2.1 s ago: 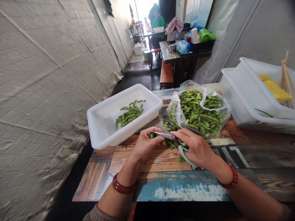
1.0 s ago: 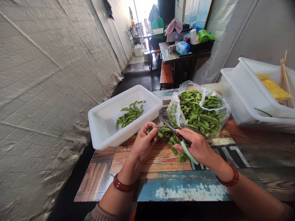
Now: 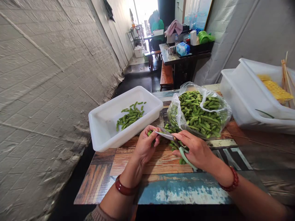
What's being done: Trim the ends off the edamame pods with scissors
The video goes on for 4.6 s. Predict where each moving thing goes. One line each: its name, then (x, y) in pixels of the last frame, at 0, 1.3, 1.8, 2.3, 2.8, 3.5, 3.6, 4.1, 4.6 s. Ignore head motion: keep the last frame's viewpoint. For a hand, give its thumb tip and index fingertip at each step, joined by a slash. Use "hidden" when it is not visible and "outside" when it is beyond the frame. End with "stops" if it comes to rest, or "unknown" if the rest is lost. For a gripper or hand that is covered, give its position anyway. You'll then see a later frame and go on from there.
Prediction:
handful of green edamame pods: (151, 134) (156, 138) (157, 137) (156, 138) (159, 139) stops
left hand: (160, 131)/(156, 132) (160, 134)/(159, 130) (161, 131)/(157, 133) (163, 132)/(160, 132) (165, 134)/(161, 134) stops

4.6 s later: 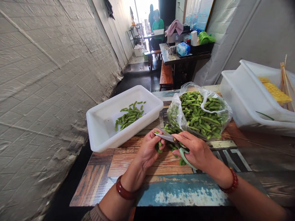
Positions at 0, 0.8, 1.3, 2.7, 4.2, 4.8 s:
handful of green edamame pods: (159, 142) (153, 136) (156, 137) (155, 137) (157, 144) (159, 140)
left hand: (165, 134)/(162, 135) (160, 135)/(160, 137) (163, 141)/(161, 140) (169, 139)/(166, 140) (165, 133)/(162, 136) (169, 135)/(168, 137)

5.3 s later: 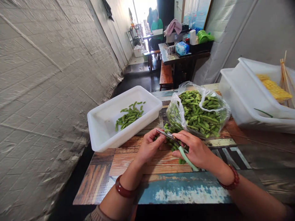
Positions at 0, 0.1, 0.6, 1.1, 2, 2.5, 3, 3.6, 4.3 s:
scissors with mint-green handles: (177, 141) (177, 141) (178, 144) (182, 138) (197, 135) (201, 133) (203, 131) (195, 138) (190, 140)
left hand: (166, 135)/(166, 135) (166, 135)/(166, 135) (165, 134)/(163, 137) (162, 131)/(161, 135) (133, 108)/(132, 105) (184, 143)/(183, 134) (170, 142)/(170, 141) (169, 145)/(165, 137) (168, 141)/(163, 137)
right hand: (175, 153)/(171, 137) (175, 152)/(171, 137) (174, 151)/(171, 139) (175, 144)/(173, 139) (190, 139)/(181, 131) (196, 139)/(184, 126) (198, 137)/(185, 125) (189, 145)/(179, 133) (183, 148)/(175, 136)

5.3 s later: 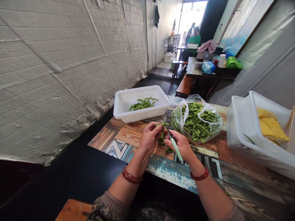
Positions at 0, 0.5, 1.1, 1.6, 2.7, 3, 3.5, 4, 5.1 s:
scissors with mint-green handles: (171, 138) (178, 131) (174, 132) (173, 134) (173, 133) (174, 133) (173, 133) (172, 132) (180, 130)
handful of green edamame pods: (161, 126) (163, 123) (160, 121) (159, 119) (159, 121) (158, 119) (158, 121) (164, 125) (167, 137)
left hand: (164, 126)/(161, 126) (164, 117)/(165, 119) (164, 119)/(166, 119) (163, 119)/(165, 122) (164, 119)/(164, 120) (159, 118)/(162, 114) (160, 118)/(160, 116) (167, 126)/(166, 122) (170, 140)/(170, 140)
right hand: (164, 140)/(164, 136) (171, 131)/(170, 127) (169, 133)/(169, 129) (167, 138)/(169, 126) (167, 136)/(169, 127) (168, 135)/(171, 127) (168, 136)/(170, 128) (167, 134)/(169, 127) (173, 129)/(175, 125)

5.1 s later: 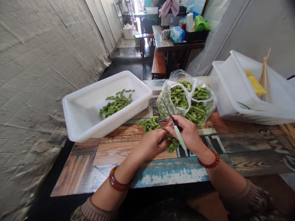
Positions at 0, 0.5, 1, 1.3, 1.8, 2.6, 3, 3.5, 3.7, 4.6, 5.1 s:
scissors with mint-green handles: (175, 125) (175, 124) (173, 127) (174, 126) (172, 128) (173, 128) (172, 128) (167, 131) (165, 131) (165, 132) (171, 129)
handful of green edamame pods: (163, 139) (139, 124) (149, 126) (137, 121) (143, 123) (141, 126) (148, 130) (144, 126) (142, 126) (143, 126) (145, 127)
left hand: (167, 141)/(168, 142) (144, 117)/(145, 118) (152, 129)/(155, 127) (147, 119)/(144, 120) (151, 122)/(151, 122) (149, 126)/(149, 127) (155, 132)/(154, 134) (152, 125)/(153, 125) (151, 125)/(153, 125) (154, 125)/(154, 128) (150, 128)/(152, 128)
right hand: (167, 127)/(166, 120) (168, 128)/(167, 120) (166, 130)/(165, 124) (166, 130)/(166, 123) (165, 132)/(164, 125) (165, 133)/(163, 124) (165, 133)/(163, 124) (162, 142)/(161, 127) (161, 144)/(159, 128) (162, 140)/(157, 126) (163, 135)/(162, 122)

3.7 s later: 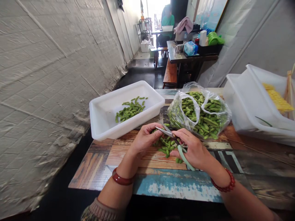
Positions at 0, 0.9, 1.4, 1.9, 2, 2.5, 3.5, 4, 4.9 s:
scissors with mint-green handles: (176, 139) (176, 139) (182, 137) (182, 137) (181, 137) (177, 139) (177, 139) (182, 136) (180, 138)
handful of green edamame pods: (155, 131) (156, 132) (157, 132) (162, 137) (159, 134) (155, 130) (153, 131) (151, 129) (156, 133)
left hand: (164, 131)/(165, 132) (167, 132)/(166, 135) (162, 134)/(164, 134) (168, 140)/(167, 142) (168, 137)/(165, 138) (164, 129)/(163, 130) (165, 132)/(164, 133) (157, 123)/(157, 120) (159, 133)/(161, 132)
right hand: (172, 152)/(170, 135) (173, 147)/(169, 133) (174, 143)/(174, 130) (174, 142)/(175, 131) (174, 143)/(174, 131) (173, 147)/(171, 134) (173, 147)/(170, 134) (174, 142)/(174, 130) (174, 144)/(172, 133)

